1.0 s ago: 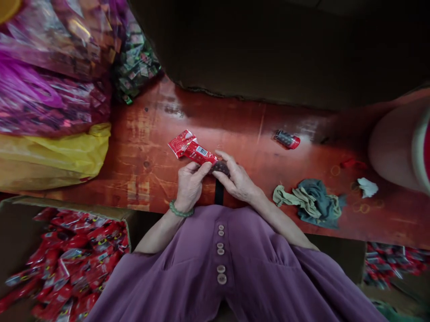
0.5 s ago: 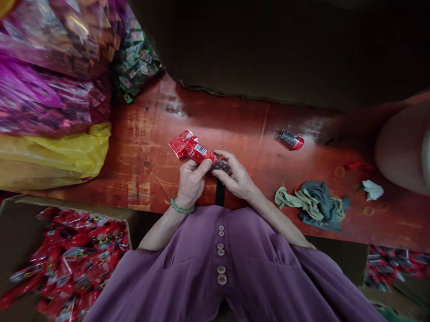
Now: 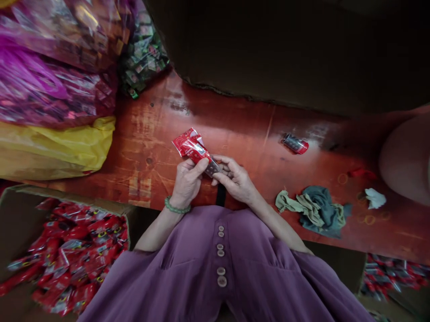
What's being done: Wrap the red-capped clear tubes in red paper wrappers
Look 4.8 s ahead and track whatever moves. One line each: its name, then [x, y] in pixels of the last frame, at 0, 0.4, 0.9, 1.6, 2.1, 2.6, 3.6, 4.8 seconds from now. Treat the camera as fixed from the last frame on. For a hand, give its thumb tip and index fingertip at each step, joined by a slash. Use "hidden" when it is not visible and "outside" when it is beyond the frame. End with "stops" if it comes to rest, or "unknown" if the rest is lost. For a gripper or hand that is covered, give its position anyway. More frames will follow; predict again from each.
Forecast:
red-capped clear tube in red wrapper: [202, 158] [179, 181] hidden hidden hidden hidden hidden hidden
red-capped clear tube with dark contents: [295, 143] [295, 143] [295, 143] hidden hidden [254, 162] [240, 183] [226, 170]
red paper wrapper with barcode: hidden hidden hidden hidden hidden [223, 166] [224, 186] [209, 164]
left hand: [210, 160]/[210, 162] [191, 188]/[193, 187] [92, 230]/[73, 213] [194, 149]/[196, 148] [194, 144]/[195, 146] [220, 168]/[222, 168] [230, 187]/[228, 185] [221, 164]/[220, 167]
right hand: [213, 174]/[210, 158] [189, 200]/[187, 188] [202, 149]/[194, 147] [278, 142]/[281, 130] [296, 147]/[292, 141] [253, 167]/[253, 152] [239, 188]/[224, 180] [219, 174]/[218, 154]

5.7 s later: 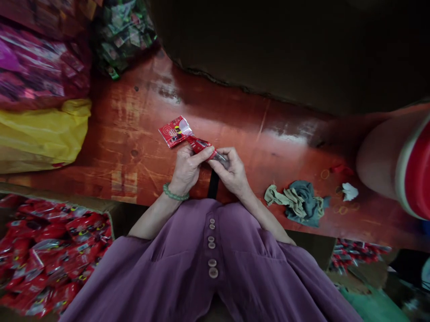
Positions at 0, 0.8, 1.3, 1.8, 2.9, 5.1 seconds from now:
left hand: [217, 147]/[209, 150] [217, 142]/[211, 143] [213, 143]/[205, 142] [216, 147]/[213, 148] [214, 146]/[212, 148] unknown
right hand: [209, 160]/[214, 155] [212, 161]/[216, 150] [215, 162]/[213, 144] [216, 157]/[215, 145] [217, 162]/[213, 143] [353, 66]/[346, 61]

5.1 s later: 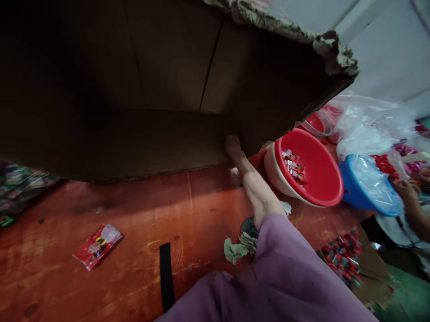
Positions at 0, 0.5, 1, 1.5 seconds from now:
right hand: [227, 138]/[224, 135] [239, 168]/[235, 167] [233, 198]/[232, 190] [177, 260]/[176, 231]

